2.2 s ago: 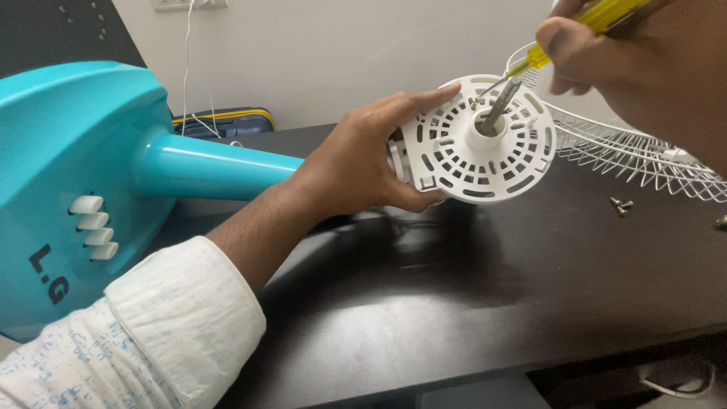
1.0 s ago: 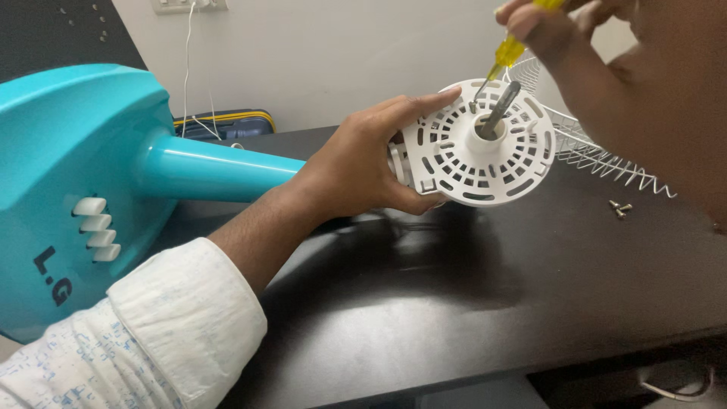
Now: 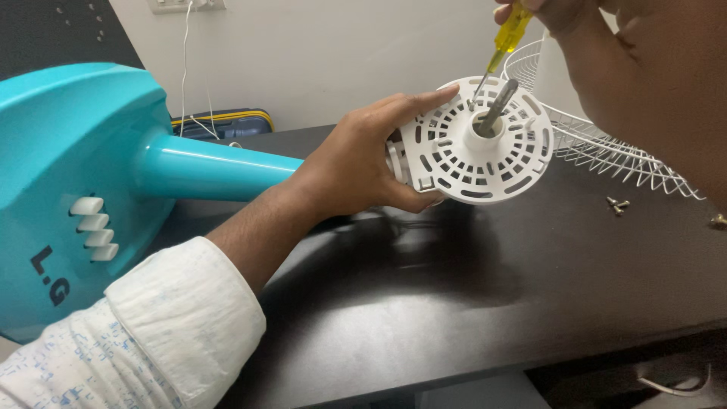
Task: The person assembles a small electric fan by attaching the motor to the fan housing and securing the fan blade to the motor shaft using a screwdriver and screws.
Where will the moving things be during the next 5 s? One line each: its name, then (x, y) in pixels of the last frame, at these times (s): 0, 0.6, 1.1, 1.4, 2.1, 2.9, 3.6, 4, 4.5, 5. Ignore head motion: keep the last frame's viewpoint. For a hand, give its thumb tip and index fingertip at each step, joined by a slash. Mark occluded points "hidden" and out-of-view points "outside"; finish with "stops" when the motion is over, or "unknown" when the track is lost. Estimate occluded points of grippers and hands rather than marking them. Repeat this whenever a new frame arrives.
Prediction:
yellow screwdriver: (510, 36) (509, 44) (510, 50) (510, 46) (512, 39) (552, 23) (540, 58) (520, 75) (540, 51) (538, 63)
right hand: (537, 10)/(521, 30) (533, 26)/(519, 32) (530, 38)/(517, 34) (528, 45)/(517, 33) (526, 59)/(514, 34) (525, 71)/(515, 34) (505, 108)/(477, 88) (501, 105)/(470, 97) (493, 86)/(483, 79) (492, 96)/(478, 91)

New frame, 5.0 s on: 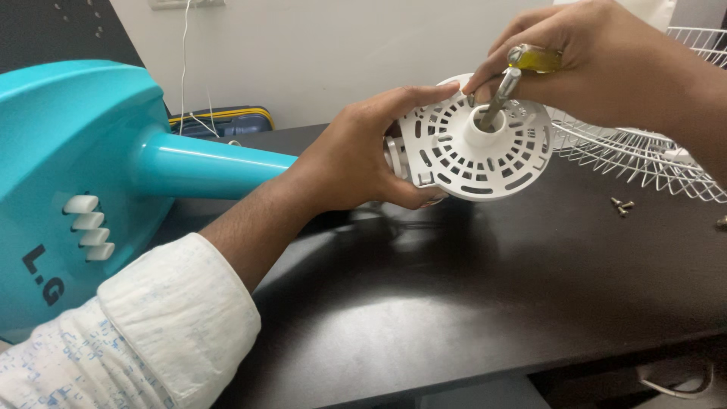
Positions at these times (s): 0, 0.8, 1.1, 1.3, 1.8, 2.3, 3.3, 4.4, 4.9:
yellow screwdriver: (543, 59) (525, 62) (515, 63) (515, 58) (498, 54) (504, 56) (509, 56) (494, 52) (486, 52)
round white slotted motor cover: (482, 135) (482, 134) (477, 129) (478, 129) (477, 125) (475, 127) (476, 126) (470, 114) (464, 111)
grey fan motor with shaft: (482, 136) (481, 138) (475, 138) (477, 138) (473, 139) (472, 142) (473, 144) (467, 169) (462, 162)
left hand: (441, 198)/(457, 88) (440, 197)/(458, 85) (437, 195)/(448, 85) (440, 191)/(446, 88) (440, 195)/(441, 87) (439, 190)/(439, 85) (439, 190)/(440, 87) (430, 170)/(436, 87) (449, 142)/(429, 83)
right hand: (496, 93)/(482, 88) (493, 103)/(497, 70) (495, 95)/(498, 72) (499, 100)/(495, 73) (494, 94)/(491, 69) (490, 97)/(480, 79) (493, 99)/(489, 71) (475, 79)/(469, 64) (469, 76)/(453, 68)

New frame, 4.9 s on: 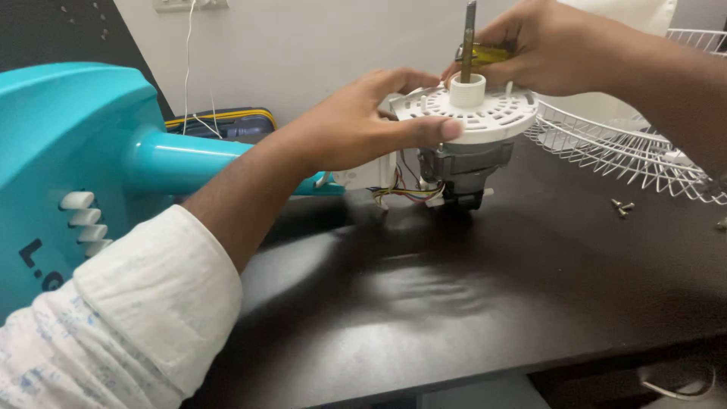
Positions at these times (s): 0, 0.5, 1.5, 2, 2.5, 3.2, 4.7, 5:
yellow screwdriver: (488, 53) (508, 35) outside outside (570, 212) (558, 214) stops
round white slotted motor cover: (467, 110) (476, 124) (519, 182) (519, 182) (519, 182) (489, 186) (517, 205) (525, 164)
grey fan motor with shaft: (465, 161) (470, 178) (500, 167) (500, 167) (500, 167) (473, 174) (492, 189) (493, 172)
turquoise fan base and stand: (97, 174) (97, 174) (97, 174) (97, 174) (97, 174) (97, 174) (97, 174) (126, 179)
left hand: (452, 141)/(432, 84) (460, 193)/(453, 73) (414, 141)/(406, 129) (409, 158)/(390, 165) (406, 176)/(391, 169) (421, 195)/(407, 161) (411, 210)/(417, 166) (415, 174)/(416, 135)
right hand: (472, 78)/(456, 69) (482, 55)/(469, 64) (625, 201)/(619, 172) (699, 374)/(684, 315) (558, 204)/(545, 166) (501, 105)/(497, 120) (519, 159)/(525, 132) (539, 120)/(542, 113)

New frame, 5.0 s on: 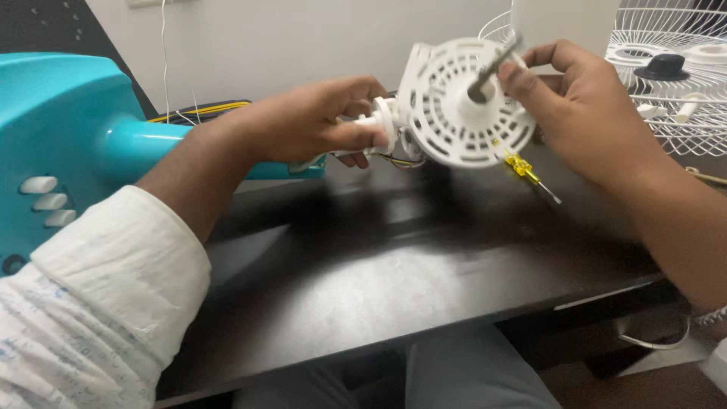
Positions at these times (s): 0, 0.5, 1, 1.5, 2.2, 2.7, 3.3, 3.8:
round white slotted motor cover: (468, 102) (453, 149) (453, 121) (437, 63) (442, 71) (435, 81) (432, 86) (428, 94)
grey fan motor with shaft: (449, 123) (438, 146) (446, 126) (430, 121) (445, 136) (443, 149) (442, 149) (441, 156)
turquoise fan base and stand: (70, 153) (64, 153) (83, 157) (75, 151) (101, 150) stops
left hand: (383, 141)/(385, 103) (373, 141)/(376, 114) (385, 171)/(390, 105) (378, 126)/(375, 92) (445, 108)/(392, 63) (404, 164)/(427, 55) (438, 156)/(423, 61) (419, 162)/(424, 74)
right hand: (504, 76)/(511, 72) (469, 87)/(485, 97) (480, 64)/(481, 69) (465, 114)/(504, 19) (449, 182)/(445, 97) (445, 182)/(437, 112) (450, 181)/(440, 98) (446, 181)/(447, 112)

